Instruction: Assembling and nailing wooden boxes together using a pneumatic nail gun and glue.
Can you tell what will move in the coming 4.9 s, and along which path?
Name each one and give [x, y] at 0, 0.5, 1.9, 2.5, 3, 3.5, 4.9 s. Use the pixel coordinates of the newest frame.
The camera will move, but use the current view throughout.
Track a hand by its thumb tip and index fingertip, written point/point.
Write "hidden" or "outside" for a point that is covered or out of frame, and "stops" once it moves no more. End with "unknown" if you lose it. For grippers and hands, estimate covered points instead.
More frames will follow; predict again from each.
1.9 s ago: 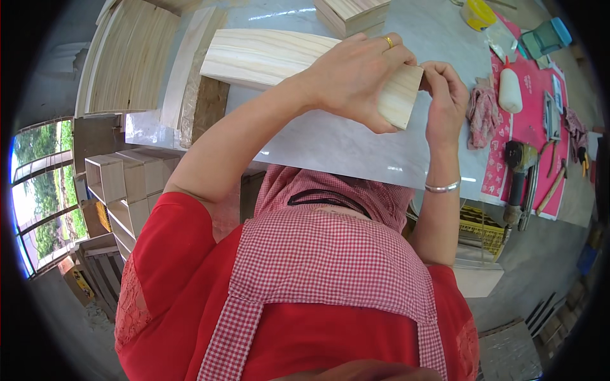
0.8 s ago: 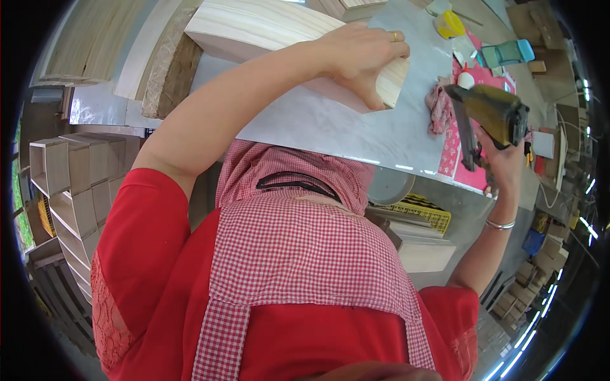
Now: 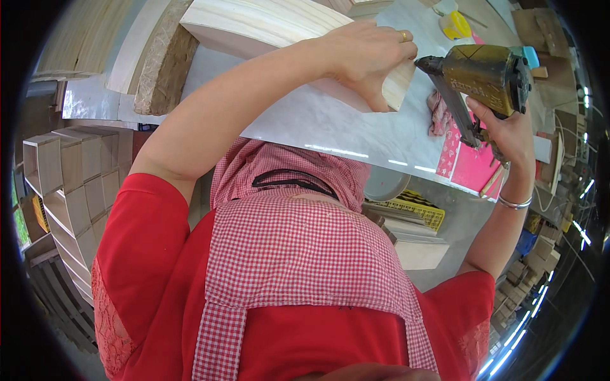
long open wooden box: [300, 40] [302, 40] [301, 39] [295, 60] [291, 55] [293, 58] [296, 55]
pneumatic nail gun: [480, 88] [482, 86] [493, 134] [470, 144] [470, 145] [474, 137] [474, 137]
left hand: [383, 98]/[405, 56] [384, 99]/[407, 56] [375, 97]/[406, 47] [359, 118]/[400, 72] [343, 121]/[371, 98] [360, 116]/[372, 95] [356, 117]/[363, 93]
right hand: [470, 102]/[478, 84] [473, 102]/[479, 86] [483, 148]/[494, 138] [462, 150]/[481, 144] [458, 145]/[474, 141] [382, 124]/[391, 113] [459, 90]/[477, 97]

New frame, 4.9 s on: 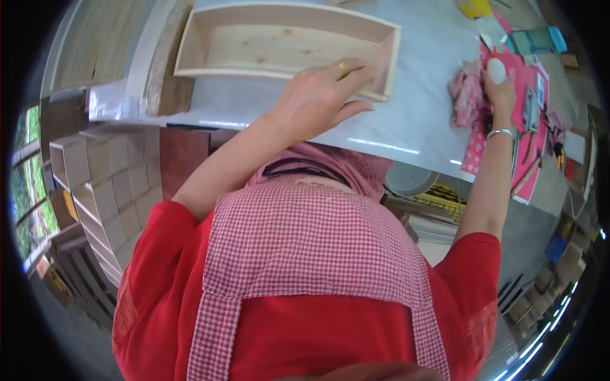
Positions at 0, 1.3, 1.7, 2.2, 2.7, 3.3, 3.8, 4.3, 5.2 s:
long open wooden box: [290, 48] [286, 59] [288, 60] [286, 49] [297, 45] [294, 52] stops
white glue bottle with red nozzle: [496, 70] [452, 139] [454, 142] [478, 138] [494, 63] [491, 71] stops
left hand: [361, 106]/[365, 79] [329, 94]/[322, 65] [326, 96]/[321, 67] [324, 94]/[318, 68] [340, 90]/[323, 82] [344, 87]/[327, 78] [344, 86]/[327, 77] [341, 86]/[325, 78] [353, 51]/[325, 34]
right hand: [484, 73]/[504, 80] [441, 152]/[482, 127] [445, 154]/[486, 133] [474, 144]/[502, 135] [489, 62]/[502, 65] [395, 117]/[407, 89] [374, 121]/[386, 88] [381, 120]/[398, 91] [379, 66]/[400, 29]

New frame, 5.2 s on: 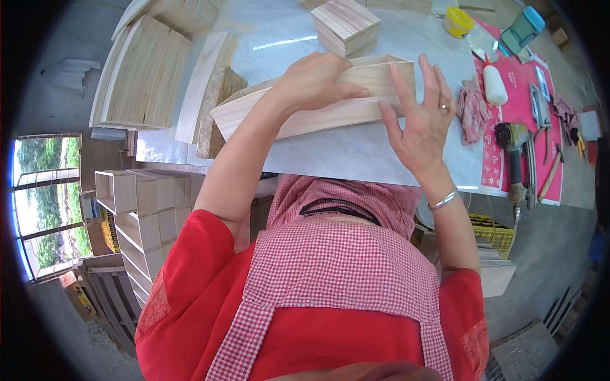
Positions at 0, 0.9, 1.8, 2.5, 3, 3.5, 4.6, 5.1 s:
long open wooden box: [316, 100] [326, 109] [325, 107] [321, 108] [312, 111] [321, 119] [306, 115] [303, 118]
left hand: [365, 94]/[342, 84] [374, 135]/[357, 127] [363, 137]/[345, 130] [347, 145]/[332, 136] [305, 155]/[310, 162] [278, 125]/[291, 147] [254, 88]/[271, 103] [256, 92]/[272, 103]
right hand: [387, 104]/[395, 68] [411, 126]/[428, 96] [419, 145]/[425, 116] [403, 167]/[411, 136] [377, 60]/[376, 49] [366, 67]/[378, 62] [297, 98]/[307, 77] [294, 137]/[309, 121]

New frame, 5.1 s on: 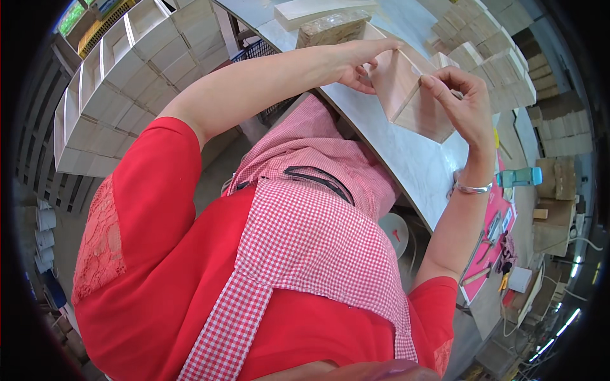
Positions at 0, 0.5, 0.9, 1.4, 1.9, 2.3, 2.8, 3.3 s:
long open wooden box: [412, 84] [408, 85] [409, 88] [412, 88] [409, 86] outside [144, 9] [118, 34]
left hand: [406, 47]/[376, 62] [404, 48]/[375, 64] [405, 50]/[375, 66] [407, 49]/[376, 63] [410, 54]/[395, 65] outside [112, 13]/[121, 15] [125, 18]/[130, 22]
right hand: [424, 82]/[428, 86] [423, 86]/[422, 84] [424, 89]/[422, 87] [426, 88]/[423, 86] [438, 106]/[439, 81] [472, 95]/[476, 83] [416, 63]/[416, 55] [402, 69]/[402, 61]

